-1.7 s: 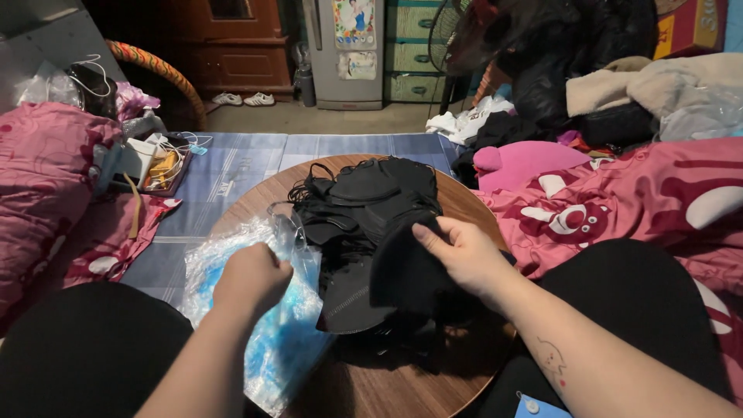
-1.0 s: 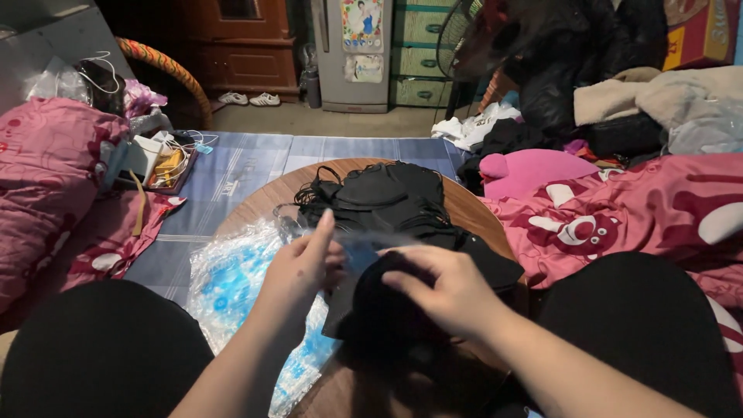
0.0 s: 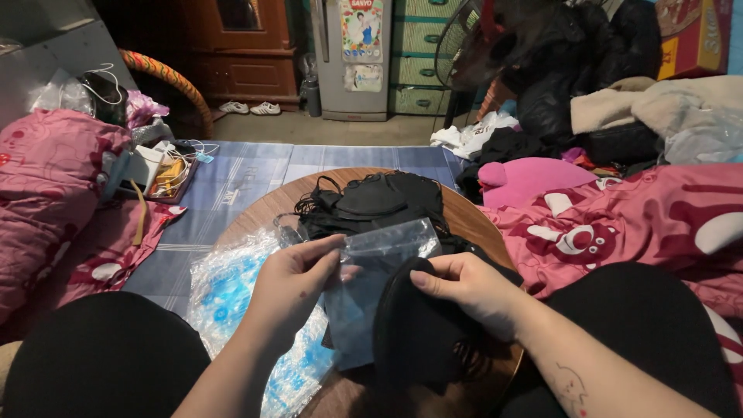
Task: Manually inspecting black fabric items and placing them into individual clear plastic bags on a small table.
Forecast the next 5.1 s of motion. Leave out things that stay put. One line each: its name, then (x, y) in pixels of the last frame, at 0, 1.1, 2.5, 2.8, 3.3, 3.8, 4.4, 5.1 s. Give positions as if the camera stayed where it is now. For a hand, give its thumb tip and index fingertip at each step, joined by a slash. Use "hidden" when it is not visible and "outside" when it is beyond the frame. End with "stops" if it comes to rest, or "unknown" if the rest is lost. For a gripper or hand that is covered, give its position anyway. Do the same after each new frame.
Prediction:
stack of black face masks: (418, 327) (431, 291) (421, 292) (422, 292) (428, 293) (443, 311) (448, 297) (418, 279)
clear plastic bag: (371, 281) (372, 228) (370, 235) (366, 232) (378, 233) (395, 242) (413, 239) (415, 268)
left hand: (334, 258)/(343, 242) (301, 217)/(327, 211) (388, 259)/(391, 230) (388, 267)/(393, 241) (411, 284)/(415, 250) (434, 309)/(449, 270) (441, 298)/(441, 277) (385, 259)/(377, 281)
right hand: (414, 280)/(404, 288) (430, 259)/(426, 261) (420, 242)/(415, 262) (430, 253)/(425, 254) (426, 250)/(414, 247) (428, 263)/(411, 257) (445, 257)/(437, 257) (406, 255)/(412, 253)

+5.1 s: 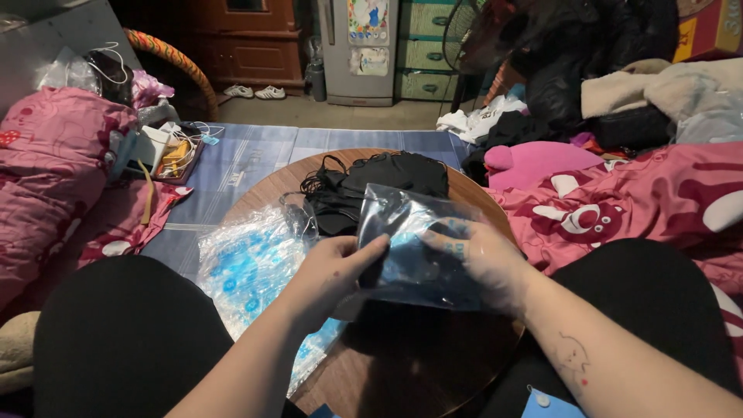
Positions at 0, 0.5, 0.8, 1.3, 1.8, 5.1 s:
stack of black face masks: (424, 261) (384, 213) (383, 216) (416, 221) (401, 244) hidden
clear plastic bag: (420, 250) (379, 208) (379, 212) (416, 213) (393, 230) hidden
left hand: (390, 240)/(382, 263) (343, 198)/(363, 215) (373, 228)/(372, 236) (372, 215)/(383, 234) (396, 225)/(388, 240) (378, 272)/(385, 278)
right hand: (412, 237)/(418, 235) (483, 179)/(449, 228) (415, 219)/(412, 235) (442, 209)/(438, 203) (414, 235)/(413, 229) unknown

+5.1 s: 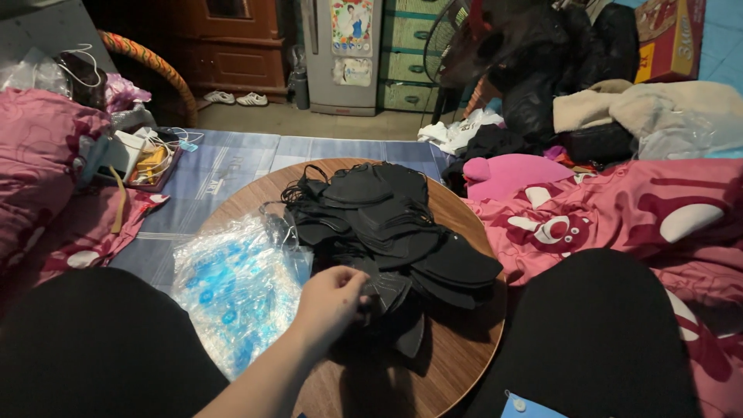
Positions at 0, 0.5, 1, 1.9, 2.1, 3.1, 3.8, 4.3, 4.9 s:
bunch of black face masks: hidden hidden hidden (387, 241) (389, 241) (403, 232) (425, 202) (401, 250) (402, 258)
left hand: (360, 278)/(367, 284) (367, 280)/(376, 286) (358, 278)/(367, 285) (354, 278)/(359, 283) (354, 279)/(359, 282) (350, 281)/(357, 287) (351, 281)/(358, 288) (349, 278)/(353, 283) (345, 274)/(350, 281)

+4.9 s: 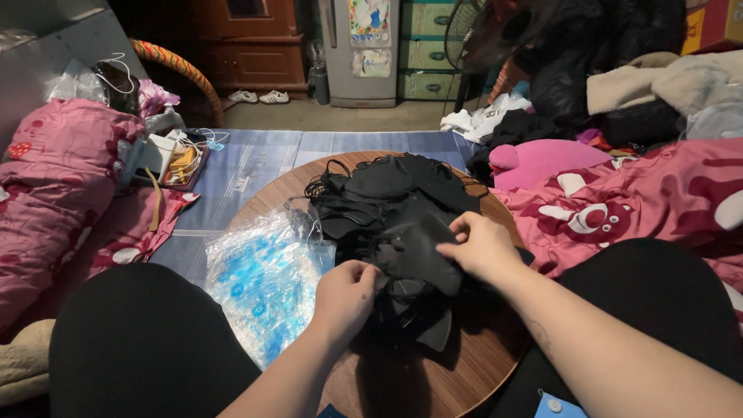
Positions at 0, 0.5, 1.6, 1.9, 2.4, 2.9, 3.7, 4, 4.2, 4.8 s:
black face mask: (427, 253) (425, 255) (409, 240) (409, 255) (363, 241) (363, 240) (364, 241) (372, 240) (378, 242) (401, 262)
black face mask: hidden hidden hidden hidden (433, 240) (437, 239) (445, 202) (419, 243) (414, 255) (409, 262)
left hand: (367, 267)/(373, 273) (349, 249)/(362, 258) (377, 239)/(390, 244) (398, 252)/(417, 267) (358, 235)/(372, 252) (354, 233)/(372, 249) (355, 237)/(371, 255) (380, 241)/(404, 269) (395, 248)/(412, 274) (412, 263)/(420, 281)
right hand: (441, 253)/(454, 234) (448, 244)/(450, 227) (425, 224)/(435, 207) (420, 236)/(414, 226) (447, 270)/(460, 231) (446, 267)/(471, 231) (478, 175)/(482, 180) (441, 211)/(439, 206) (428, 225)/(423, 213) (413, 232)/(406, 219)

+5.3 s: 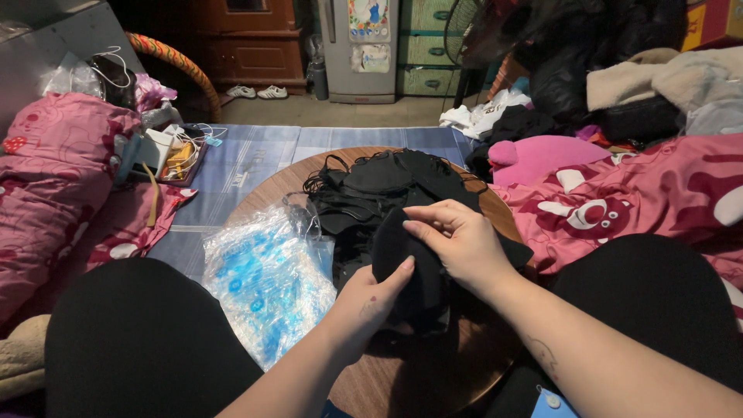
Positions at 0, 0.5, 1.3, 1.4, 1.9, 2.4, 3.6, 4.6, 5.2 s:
black face mask: (401, 261) (384, 251) (351, 235) (352, 235) (354, 235) (348, 233) (375, 253) (382, 249) (389, 250)
black face mask: (409, 261) (389, 251) (355, 235) (355, 235) (357, 235) (352, 233) hidden hidden hidden
black face mask: hidden hidden (431, 238) (431, 238) (428, 236) (439, 200) (405, 244) (390, 249) (395, 250)
left hand: (409, 260)/(419, 284) (377, 239)/(389, 263) (344, 229)/(357, 249) (344, 229)/(357, 249) (348, 229)/(361, 246) (339, 234)/(357, 255) (349, 225)/(410, 262) (388, 244)/(398, 259) (396, 256)/(402, 275)
right hand: (413, 229)/(408, 218) (412, 242)/(423, 240) (442, 262)/(465, 235) (441, 261)/(464, 234) (440, 265)/(462, 239) (461, 182)/(469, 178) (420, 223)/(416, 212) (409, 232)/(412, 228) (406, 229)/(409, 204)

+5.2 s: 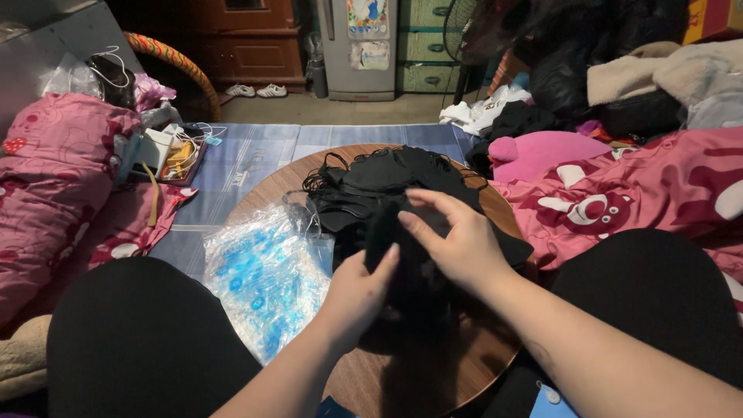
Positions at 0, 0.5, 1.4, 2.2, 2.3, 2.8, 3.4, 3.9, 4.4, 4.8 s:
black face mask: (389, 246) (396, 258) (360, 232) (362, 233) (365, 235) (380, 243) (364, 233) (381, 246) (390, 250) (390, 252)
black face mask: (395, 246) (400, 258) (364, 232) (365, 233) (368, 235) hidden hidden hidden hidden hidden
black face mask: hidden hidden (428, 229) (438, 216) (444, 219) (423, 251) (409, 224) (395, 243) (395, 250) (395, 252)
left hand: (396, 252)/(402, 272) (394, 251)/(405, 286) (340, 220)/(366, 256) (340, 222)/(370, 261) (345, 226)/(371, 265) (379, 239)/(396, 275) (369, 229)/(395, 255) (383, 235)/(398, 258) (385, 237)/(401, 263) (385, 239)/(401, 268)
right hand: (405, 224)/(409, 200) (397, 244)/(391, 204) (444, 256)/(466, 225) (453, 192)/(467, 187) (461, 186)/(475, 184) (427, 220)/(427, 205) (434, 212)/(430, 197) (417, 224)/(408, 212) (414, 227)/(401, 215) (407, 229)/(403, 221)

